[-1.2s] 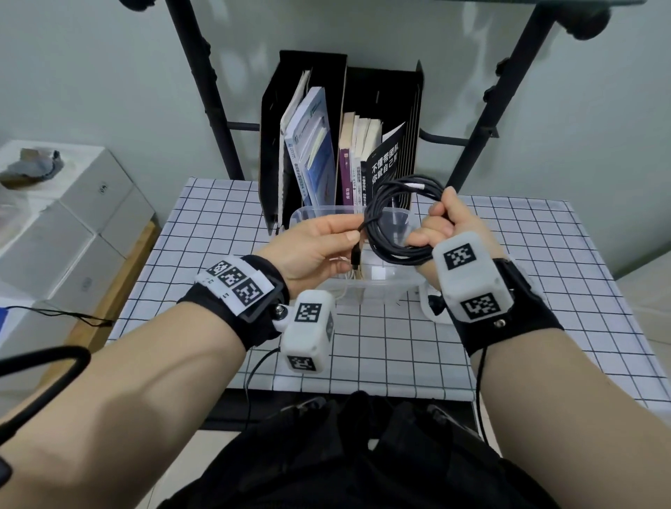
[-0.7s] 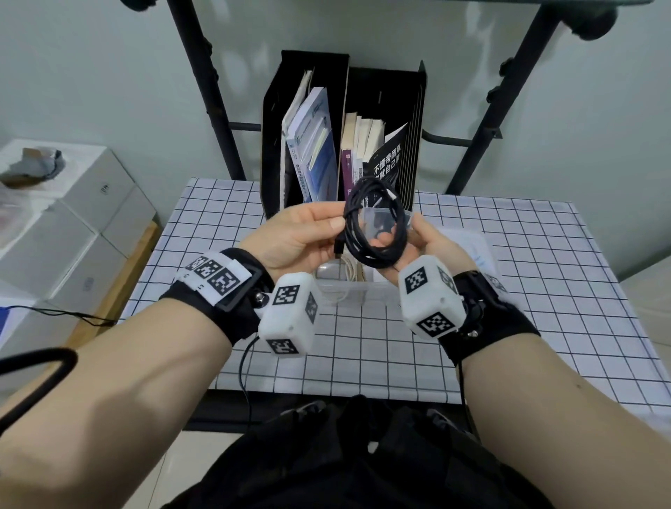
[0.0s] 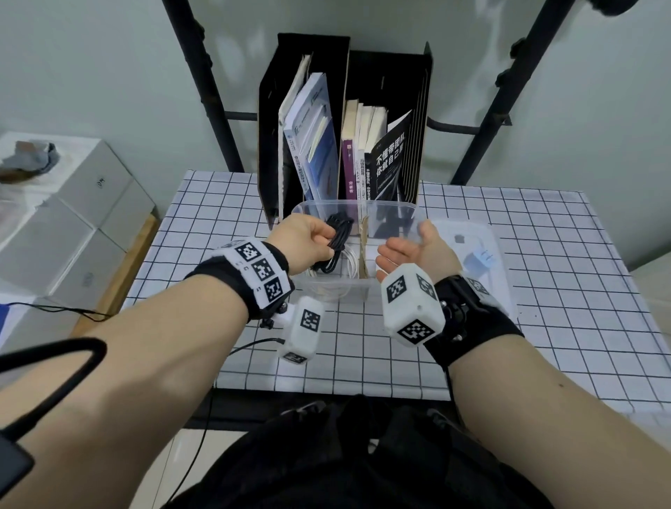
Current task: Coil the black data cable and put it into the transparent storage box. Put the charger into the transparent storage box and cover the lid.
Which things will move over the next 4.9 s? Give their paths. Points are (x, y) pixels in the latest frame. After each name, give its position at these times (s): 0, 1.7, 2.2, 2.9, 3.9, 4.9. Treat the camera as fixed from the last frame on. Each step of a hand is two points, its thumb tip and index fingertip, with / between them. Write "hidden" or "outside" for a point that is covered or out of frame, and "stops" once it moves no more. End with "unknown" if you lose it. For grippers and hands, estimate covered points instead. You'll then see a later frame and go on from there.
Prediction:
coiled black data cable: (335, 241) (344, 258) hidden hidden (343, 268) (337, 245)
left hand: (333, 249)/(335, 232) (343, 271)/(333, 269) (355, 272)/(360, 274) (354, 273)/(355, 276) (351, 244)/(348, 256) (353, 228)/(350, 241)
right hand: (421, 222)/(384, 244) (410, 222)/(376, 250) (411, 222)/(375, 249) (405, 222)/(369, 249) (403, 221)/(367, 247) (418, 220)/(379, 242)

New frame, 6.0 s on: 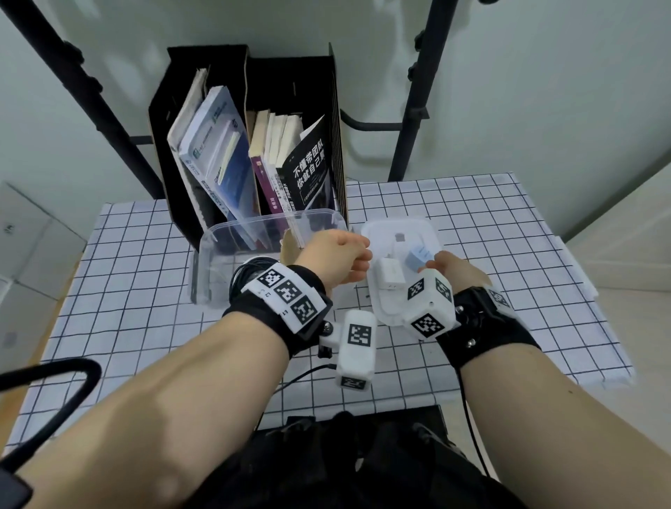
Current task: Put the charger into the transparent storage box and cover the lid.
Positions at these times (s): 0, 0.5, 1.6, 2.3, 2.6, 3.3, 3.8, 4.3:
light blue charger: (418, 257) (418, 257) (418, 257) (418, 257) (418, 257) (378, 208) (330, 230) (307, 237)
left hand: (362, 244)/(369, 245) (363, 234)/(370, 233) (358, 240)/(366, 238) (358, 241)/(365, 239) (359, 240)/(366, 239) (361, 221)/(352, 204) (320, 230)/(324, 222) (289, 238)/(295, 233)

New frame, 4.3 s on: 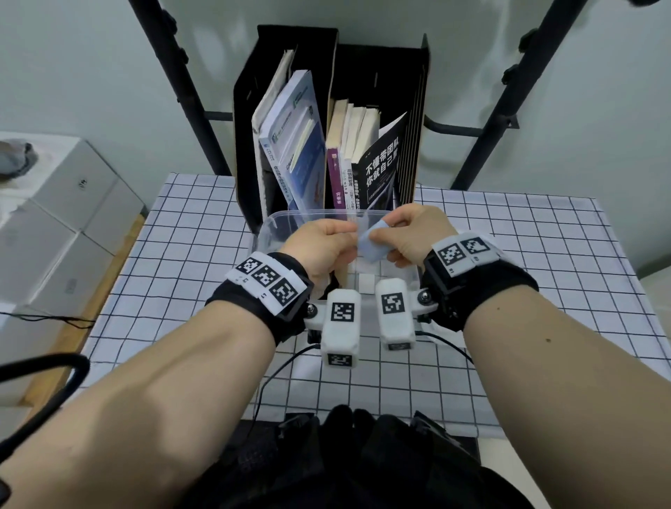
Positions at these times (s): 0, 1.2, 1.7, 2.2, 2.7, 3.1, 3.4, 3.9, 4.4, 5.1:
left hand: (355, 239)/(360, 234) (309, 237)/(313, 229) (313, 238)/(318, 230) (321, 240)/(328, 233) (359, 252)/(368, 247) (397, 261)/(407, 256) (397, 259)/(410, 254) (391, 251)/(404, 245) (387, 250)/(399, 243) (384, 251)/(393, 245)
right hand: (369, 233)/(377, 229) (367, 257)/(374, 265) unknown

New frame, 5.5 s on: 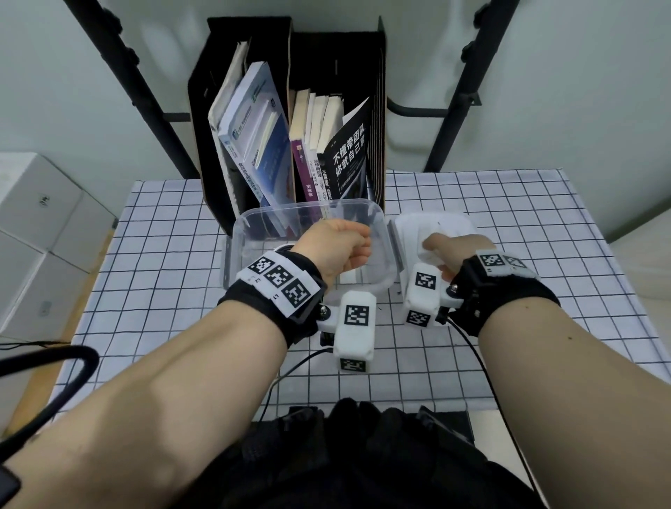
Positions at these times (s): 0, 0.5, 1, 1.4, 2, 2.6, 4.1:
white charger: (431, 240) (371, 219) (336, 251) (339, 248) hidden hidden hidden
left hand: (361, 242)/(371, 235) (364, 228)/(367, 235) (341, 269)/(337, 252) (329, 274)/(330, 265) (306, 276)/(311, 280) (295, 275)/(302, 278) (347, 260)/(356, 260)
right hand: (425, 243)/(436, 258) (367, 238)/(365, 232) (335, 224)/(335, 232) (322, 249)/(333, 222) (341, 270)/(338, 248) (341, 289)/(339, 271) (390, 261)/(380, 245)

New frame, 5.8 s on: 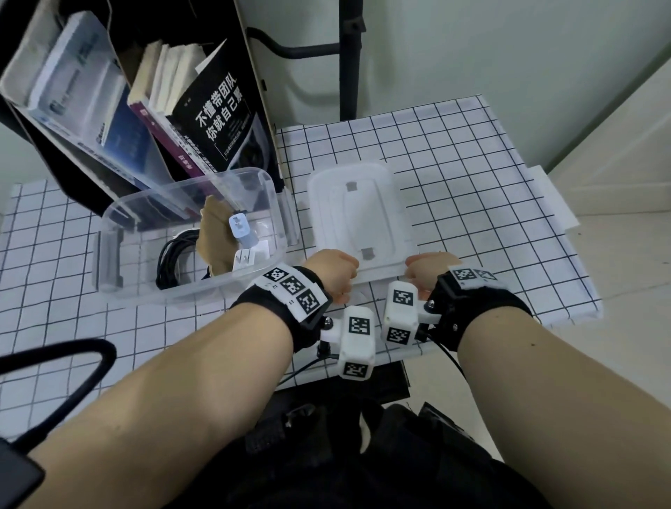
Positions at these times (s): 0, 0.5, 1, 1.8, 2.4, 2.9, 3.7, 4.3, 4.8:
white box lid with gray handle: (360, 220) (360, 220) (373, 215) (385, 170) (316, 151) (217, 192) (201, 218) (205, 226) (212, 227)
left hand: (352, 273)/(363, 264) (354, 279)/(361, 274) (355, 275)/(367, 270) (363, 229)/(365, 191) (242, 203)/(250, 167) (102, 253)/(116, 225) (100, 269)/(91, 247) (112, 269)/(104, 250) (114, 271)/(103, 243)

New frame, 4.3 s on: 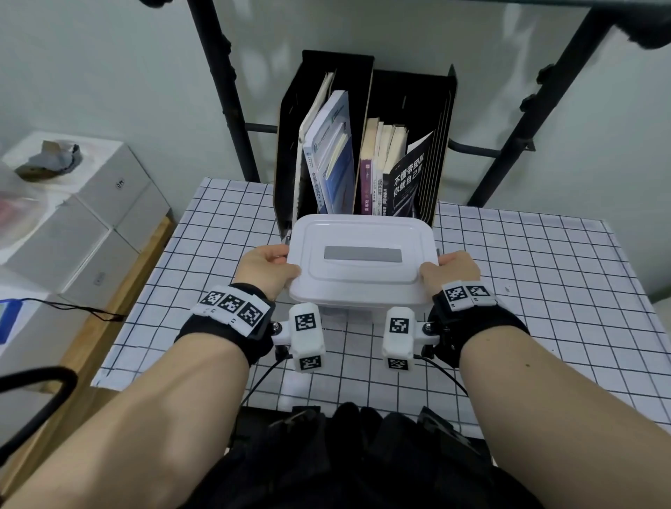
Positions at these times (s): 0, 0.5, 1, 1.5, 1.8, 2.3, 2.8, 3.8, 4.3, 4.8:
left hand: (297, 270)/(291, 252) (296, 271)/(290, 247) (297, 267)/(289, 246) (298, 265)/(268, 248) (300, 267)/(270, 258) (300, 269)/(274, 257) (299, 269)/(275, 256) (300, 268)/(281, 252) (296, 268)/(288, 250) (294, 268)/(292, 250)
right hand: (432, 274)/(440, 276) (430, 268)/(434, 250) (427, 265)/(430, 250) (431, 269)/(450, 266) (428, 270)/(430, 266) (433, 267)/(429, 255) (434, 266)/(428, 251) stops

